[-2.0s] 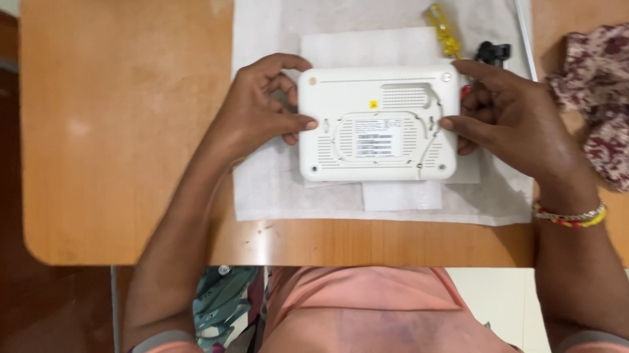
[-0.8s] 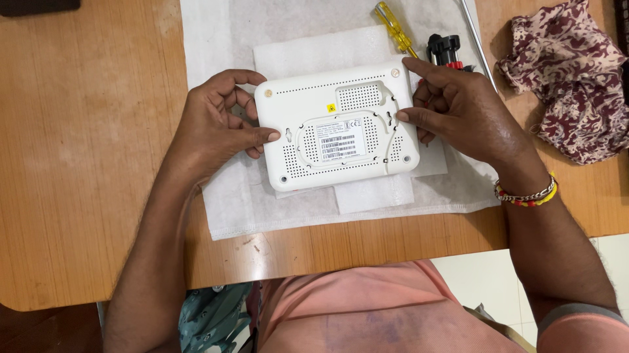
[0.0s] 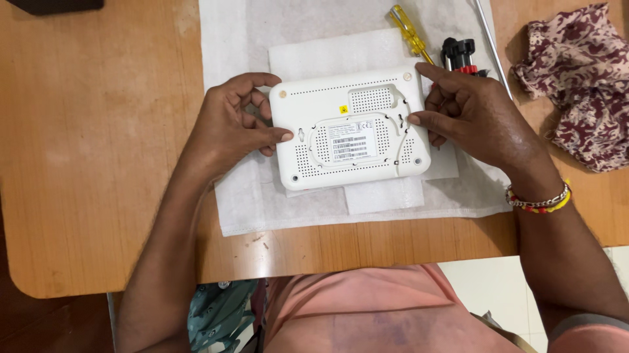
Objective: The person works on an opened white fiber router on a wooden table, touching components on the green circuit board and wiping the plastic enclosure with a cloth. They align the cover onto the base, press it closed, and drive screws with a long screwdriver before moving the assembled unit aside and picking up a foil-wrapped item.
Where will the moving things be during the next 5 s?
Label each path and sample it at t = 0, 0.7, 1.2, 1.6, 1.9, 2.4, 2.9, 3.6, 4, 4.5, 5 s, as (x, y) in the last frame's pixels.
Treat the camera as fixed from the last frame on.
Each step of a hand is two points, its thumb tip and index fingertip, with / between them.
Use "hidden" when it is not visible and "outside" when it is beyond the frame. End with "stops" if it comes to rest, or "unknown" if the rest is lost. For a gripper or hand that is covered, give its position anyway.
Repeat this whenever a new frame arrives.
white fiber router: (350, 128) (350, 129) (350, 130) (350, 130) (349, 130) (349, 129) (349, 129) (351, 128) (359, 146) (349, 137) (351, 137)
left hand: (291, 135)/(284, 85) (289, 138)/(275, 78) (309, 159)/(304, 87) (326, 189)/(325, 110) (326, 188)/(325, 115) (326, 189)/(325, 117) (325, 189)/(325, 117) (322, 188)/(325, 116) (321, 151)/(304, 91) (299, 140)/(269, 121) (300, 136)/(271, 110)
right hand: (414, 120)/(414, 67) (416, 123)/(416, 70) (418, 118)/(421, 75) (405, 173)/(393, 100) (408, 180)/(391, 102) (409, 177)/(392, 103) (408, 177)/(390, 100) (410, 178)/(394, 93) (416, 182)/(417, 91) (407, 120)/(416, 65) (396, 104)/(412, 74)

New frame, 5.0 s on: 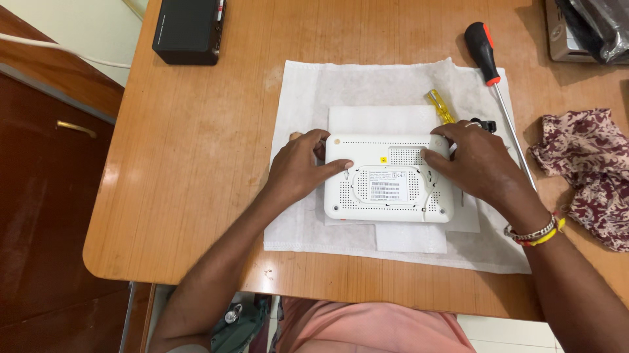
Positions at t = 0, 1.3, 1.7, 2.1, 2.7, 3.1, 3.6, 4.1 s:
white fiber router: (388, 178) (397, 147) (399, 154) (402, 158) (399, 158) (398, 153) (391, 133) (385, 142)
left hand: (350, 170)/(330, 151) (333, 147)/(322, 121) (341, 165)/(331, 135) (349, 172)/(342, 142) (354, 173)/(348, 144) (340, 182)/(339, 152) (341, 152)/(334, 107) (333, 135)/(349, 135)
right hand: (426, 157)/(438, 139) (463, 138)/(476, 95) (458, 167)/(464, 129) (444, 173)/(450, 137) (422, 171)/(432, 137) (448, 175)/(446, 141) (457, 142)/(475, 80) (454, 132)/(448, 97)

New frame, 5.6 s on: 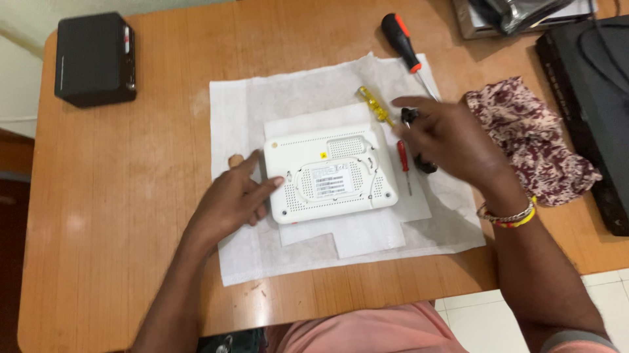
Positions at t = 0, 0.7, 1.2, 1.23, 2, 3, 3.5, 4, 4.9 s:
long screwdriver with black and orange handle: (428, 88) (428, 88) (428, 88) (428, 88) (434, 82) (439, 73) (519, 26) (487, 58) (473, 87)
small yellow screwdriver: (380, 112) (380, 112) (393, 104) stops
left hand: (282, 180)/(259, 150) (343, 155)/(338, 128) (374, 114)/(378, 112) (374, 114)/(379, 112) (375, 116)/(376, 111) (380, 115)/(381, 113) (369, 134)/(371, 128) (340, 170)/(345, 165) (299, 141)/(301, 138)
right hand: (397, 136)/(397, 107) (394, 121)/(393, 108) (398, 118)/(392, 95) (398, 117)/(393, 93) (422, 88)/(429, 86) (446, 86)/(450, 87) (523, 26)/(503, 29) (461, 82)/(444, 99) (439, 99)/(436, 104)

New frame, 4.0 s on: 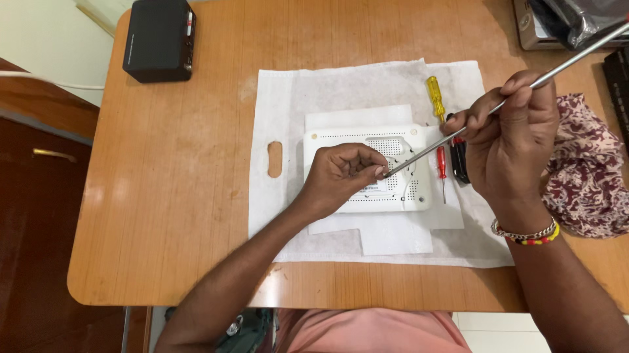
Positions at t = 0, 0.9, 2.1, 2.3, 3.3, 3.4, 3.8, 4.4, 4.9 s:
long screwdriver with black and orange handle: (560, 69) (537, 99) (589, 92) (575, 93) (509, 82) (503, 79) (497, 90) (517, 95) (512, 129)
tiny metal screw: (382, 176) hidden (382, 159) (381, 157) (394, 177) (397, 181) (420, 189) (428, 195) hidden
left hand: (379, 169)/(384, 164) (343, 135)/(344, 132) (375, 159)/(379, 155) (376, 160)/(381, 156) (392, 182)/(395, 173) (396, 185)/(399, 172) (418, 192)/(421, 174) (425, 198)/(432, 179) (418, 186)/(425, 174)
right hand: (525, 92)/(502, 108) (498, 108)/(493, 113) (448, 130)/(471, 127) (444, 128)/(465, 124) (422, 144)/(440, 134) (419, 148)/(436, 136) (432, 160)/(448, 149) (438, 178)/(453, 162) (434, 193)/(444, 181)

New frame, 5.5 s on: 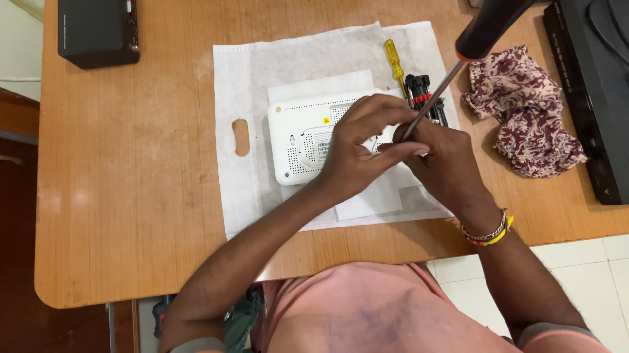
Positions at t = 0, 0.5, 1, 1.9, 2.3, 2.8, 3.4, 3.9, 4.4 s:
long screwdriver with black and orange handle: (447, 79) (452, 84) (447, 88) (455, 94) (452, 108) (461, 96) (460, 92) (445, 108) (439, 105)
left hand: (418, 147)/(414, 115) (422, 137)/(430, 123) (424, 134)/(426, 123) (424, 139)/(423, 127) (429, 146)/(429, 134) (429, 143)/(428, 127) (413, 144)/(414, 131) (421, 145)/(420, 133) (424, 146)/(421, 133)

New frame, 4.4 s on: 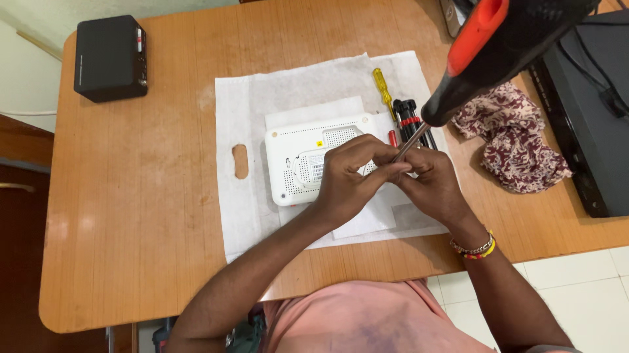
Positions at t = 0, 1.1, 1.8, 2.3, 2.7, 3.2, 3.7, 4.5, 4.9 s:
long screwdriver with black and orange handle: (418, 133) (452, 118) (551, 50) (528, 58) (489, 63) (423, 78) (417, 88) (416, 86) (400, 77)
left hand: (405, 170)/(402, 158) (374, 135)/(378, 111) (379, 107)/(376, 109) (375, 98)/(373, 98) (306, 138)/(305, 138) (297, 156)/(294, 154) (301, 157)/(298, 156) (302, 158)/(300, 157) (300, 168)/(298, 162)
right hand: (384, 175)/(380, 158) (391, 172)/(389, 165) (436, 84)/(443, 78) (429, 91)/(439, 86) (411, 100)/(421, 96) (334, 125)/(345, 118) (331, 132)/(342, 126) (330, 133)/(339, 125) (322, 136)/(330, 128)

